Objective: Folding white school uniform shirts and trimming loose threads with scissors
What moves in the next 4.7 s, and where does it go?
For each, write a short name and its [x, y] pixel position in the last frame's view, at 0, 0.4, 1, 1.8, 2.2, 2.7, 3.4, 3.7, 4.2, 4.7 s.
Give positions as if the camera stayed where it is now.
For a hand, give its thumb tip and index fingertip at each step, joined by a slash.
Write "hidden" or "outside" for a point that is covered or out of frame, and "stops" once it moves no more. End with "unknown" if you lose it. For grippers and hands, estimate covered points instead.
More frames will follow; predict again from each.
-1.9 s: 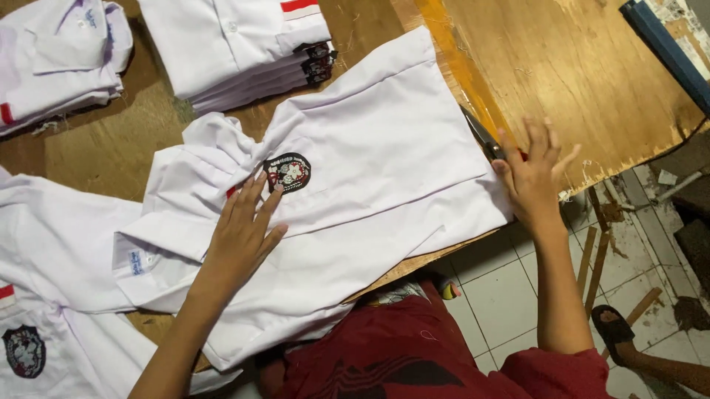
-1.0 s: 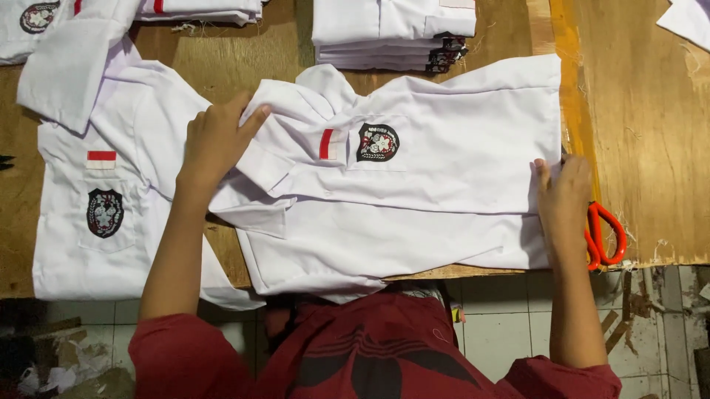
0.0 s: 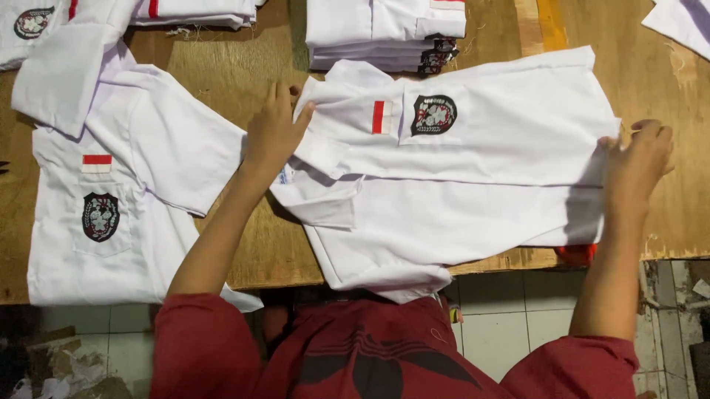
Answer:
left hand: [313, 103]/[295, 98] [367, 218]/[350, 190] [334, 182]/[324, 191] [336, 166]/[335, 174] [338, 164]/[332, 182] [336, 162]/[328, 187] [344, 156]/[335, 184] [341, 159]/[333, 187] [318, 145]/[324, 142] [324, 149]/[328, 144]
right hand: [611, 141]/[636, 129] [361, 168]/[360, 136] [342, 159]/[334, 149] [350, 159]/[354, 153] [348, 158]/[351, 160] [346, 158]/[345, 155] [347, 165]/[349, 160] [347, 168]/[350, 162] [347, 156]/[353, 149] [344, 158]/[347, 152]

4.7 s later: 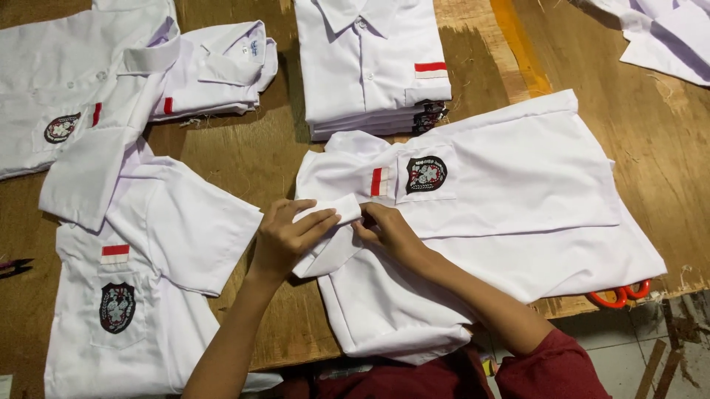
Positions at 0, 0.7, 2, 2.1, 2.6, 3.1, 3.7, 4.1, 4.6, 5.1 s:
left hand: [332, 223]/[336, 218] [329, 220]/[333, 219] [326, 219]/[329, 217] [323, 219]/[327, 216] [320, 217]/[327, 212] [318, 218]/[327, 211] [319, 222]/[329, 213] [316, 219]/[329, 212] stops
right hand: [353, 225]/[355, 218] [351, 227]/[361, 240] [352, 221]/[352, 221] [351, 223]/[351, 222] [349, 225]/[352, 220] stops

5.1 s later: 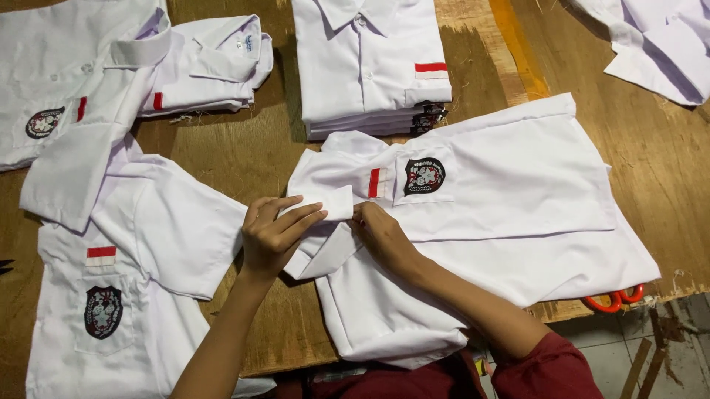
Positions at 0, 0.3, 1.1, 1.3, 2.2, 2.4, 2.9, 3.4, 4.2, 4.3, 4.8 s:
left hand: [311, 218]/[323, 212] [308, 215]/[322, 210] [327, 224]/[339, 218] [322, 225]/[338, 218] [331, 228]/[340, 223] [331, 229]/[336, 226] [338, 239]/[342, 240] [335, 234]/[340, 233] [294, 219]/[301, 208] [292, 216]/[303, 205] [283, 206]/[283, 202]
right hand: [351, 223]/[355, 223] [349, 221]/[351, 218] [346, 222]/[349, 222] [345, 224]/[346, 221] [347, 227]/[350, 226] [345, 235]/[343, 231] [347, 247]/[348, 244] [346, 239]/[349, 239] [341, 236]/[335, 224] stops

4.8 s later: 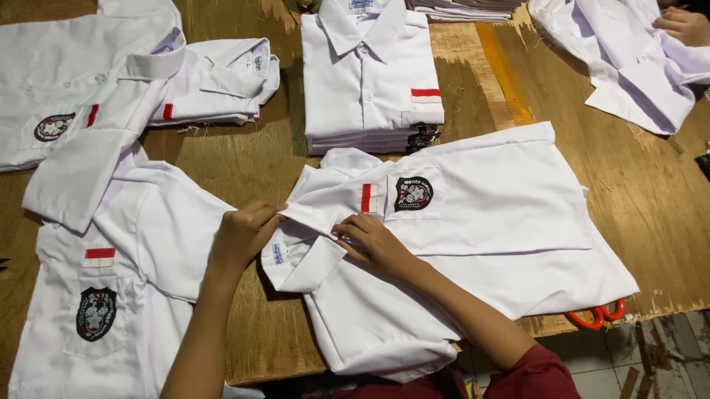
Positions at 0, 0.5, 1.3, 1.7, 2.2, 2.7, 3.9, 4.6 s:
white school uniform shirt: [440, 242] [440, 242] [441, 242] [441, 243] [433, 246] [428, 249] [428, 246] [413, 247]
left hand: [282, 215]/[282, 211] [276, 214]/[292, 207] [279, 213]/[298, 207] [283, 211]/[297, 199] [278, 214]/[296, 198] [275, 212]/[291, 193] [290, 202]/[288, 229] [307, 225]/[306, 222]
right hand: [336, 242]/[333, 231] [337, 243]/[333, 230] [339, 242]/[332, 229] [337, 244]/[333, 232] [322, 285]/[309, 262] [279, 285]/[267, 265] [279, 337]/[249, 323] [365, 247]/[355, 241]

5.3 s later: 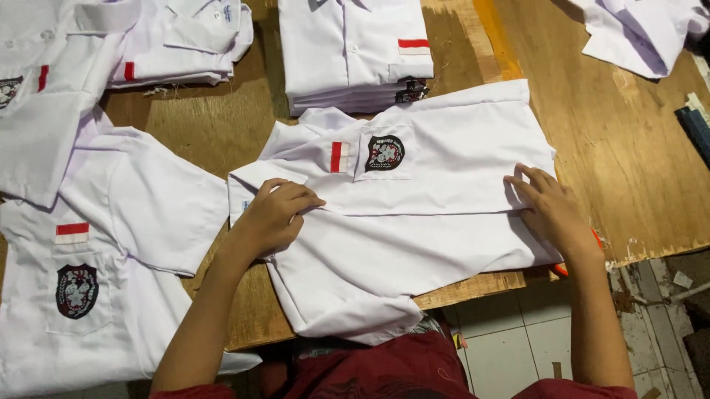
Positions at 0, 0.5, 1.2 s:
white school uniform shirt: [399, 205] [412, 200] [415, 200]
left hand: [294, 216]/[322, 207] [302, 212]/[327, 195] [331, 206]/[333, 200]
right hand: [526, 216]/[507, 181] [597, 80]/[587, 81] [373, 200]/[368, 196]

